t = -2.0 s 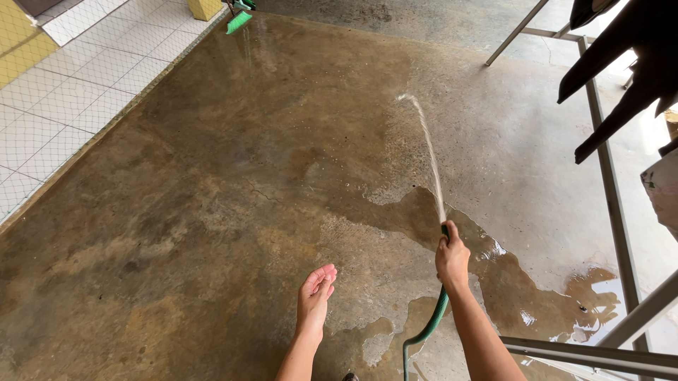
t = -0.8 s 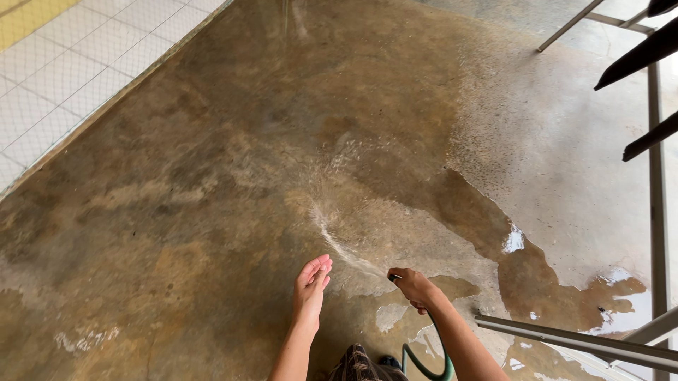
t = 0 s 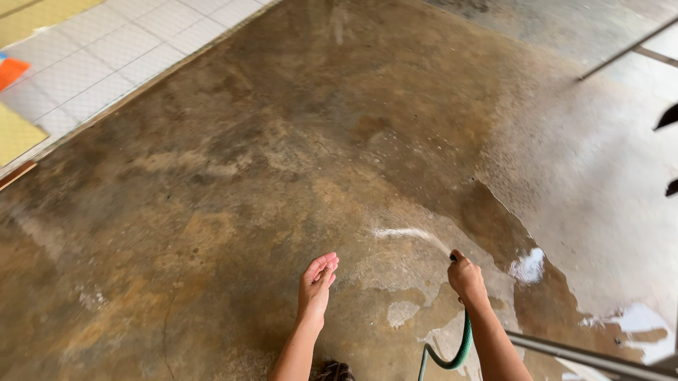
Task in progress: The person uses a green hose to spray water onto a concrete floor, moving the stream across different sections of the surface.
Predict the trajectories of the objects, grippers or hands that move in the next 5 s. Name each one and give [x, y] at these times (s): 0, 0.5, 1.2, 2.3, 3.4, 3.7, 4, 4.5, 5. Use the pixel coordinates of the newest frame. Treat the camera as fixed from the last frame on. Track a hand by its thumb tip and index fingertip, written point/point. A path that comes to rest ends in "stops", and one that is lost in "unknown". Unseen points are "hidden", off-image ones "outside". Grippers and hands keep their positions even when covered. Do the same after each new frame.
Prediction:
green garden hose: [465, 344] [457, 351] outside outside outside outside [298, 377] outside outside
left hand: [329, 263]/[334, 255] [317, 315]/[320, 304] outside outside outside outside outside outside outside
right hand: [455, 263]/[450, 254] [408, 280]/[397, 268] [287, 374]/[274, 368] outside outside outside [301, 376]/[296, 378] [313, 377]/[302, 365] outside

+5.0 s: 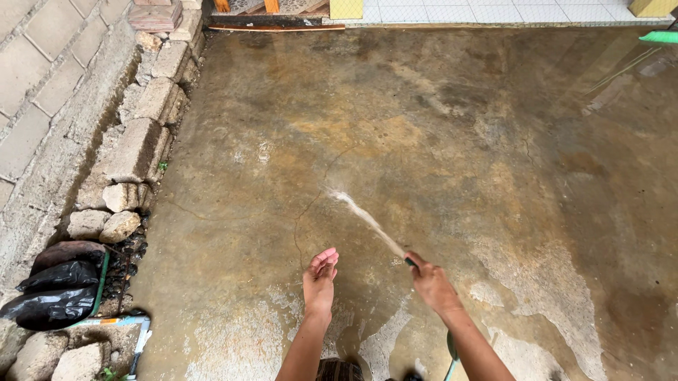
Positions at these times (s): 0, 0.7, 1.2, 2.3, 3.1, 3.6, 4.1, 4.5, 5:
green garden hose: [451, 347] [354, 290] [394, 299] outside [524, 329] [475, 256] [442, 239] [410, 224] [401, 224]
left hand: [331, 259]/[334, 251] [298, 275]/[298, 266] [323, 286]/[322, 277] [421, 284]/[424, 276] [433, 277]/[437, 269] [425, 252]/[430, 247] [426, 226]/[429, 225] [419, 228]/[422, 226] [422, 224]/[425, 221]
right hand: [412, 264]/[407, 259] [354, 295]/[341, 291] [398, 301]/[388, 300] [556, 347]/[554, 334] [533, 282]/[556, 255] [492, 215]/[505, 197] [456, 211]/[460, 201] [441, 207]/[446, 203] [450, 219]/[446, 216]

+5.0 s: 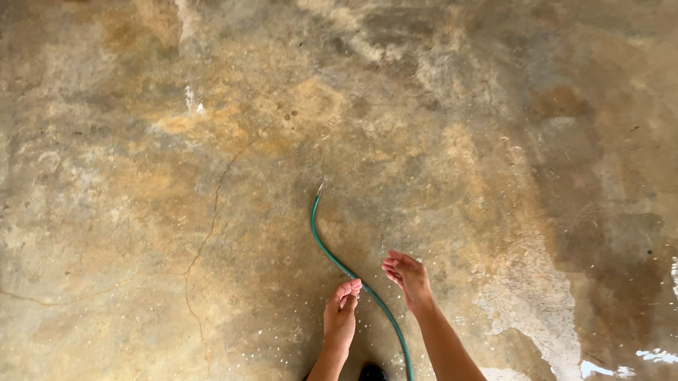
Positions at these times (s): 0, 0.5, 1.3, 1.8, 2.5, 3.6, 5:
left hand: [353, 291]/[358, 282] [394, 304]/[399, 294] [535, 276]/[538, 263] [585, 160]/[586, 155] [676, 76]/[673, 78] outside outside
right hand: [395, 262]/[390, 253] [479, 310]/[475, 302] outside/[671, 338] outside outside outside outside

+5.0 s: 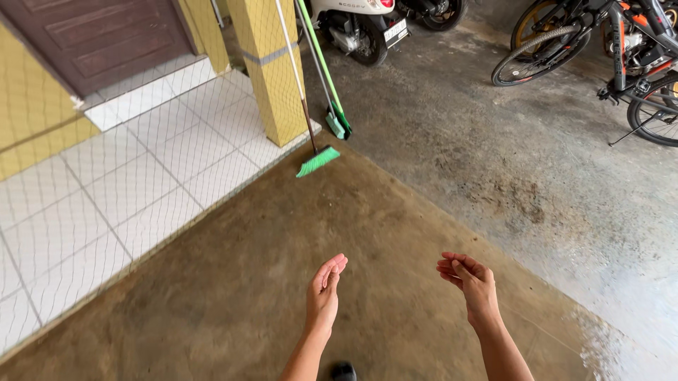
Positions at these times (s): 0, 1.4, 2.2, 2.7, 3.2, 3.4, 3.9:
left hand: [334, 265]/[342, 258] [337, 95]/[341, 98] [341, 48]/[346, 52] [358, 36]/[362, 38] [364, 23]/[365, 26] [363, 13]/[364, 16] [363, 2]/[364, 3]
right hand: [456, 261]/[445, 257] [410, 102]/[405, 102] [400, 66]/[396, 67] [415, 50]/[410, 51] [415, 32]/[411, 33] [413, 23]/[408, 24] [403, 6]/[399, 7]

